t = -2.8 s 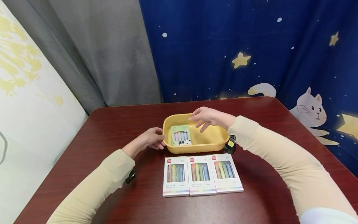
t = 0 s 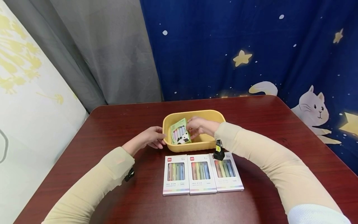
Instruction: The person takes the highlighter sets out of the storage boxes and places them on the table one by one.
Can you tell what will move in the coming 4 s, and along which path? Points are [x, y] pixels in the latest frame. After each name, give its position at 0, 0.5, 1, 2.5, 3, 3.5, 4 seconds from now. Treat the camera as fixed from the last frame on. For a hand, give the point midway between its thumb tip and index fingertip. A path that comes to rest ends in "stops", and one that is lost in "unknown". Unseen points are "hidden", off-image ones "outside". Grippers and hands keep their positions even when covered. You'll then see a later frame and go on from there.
green panda highlighter set: [180, 133] [187, 126] [199, 119] [248, 137] [250, 148] [251, 158] [252, 167]
right hand: [182, 128] [190, 119] [204, 113] [251, 130] unknown

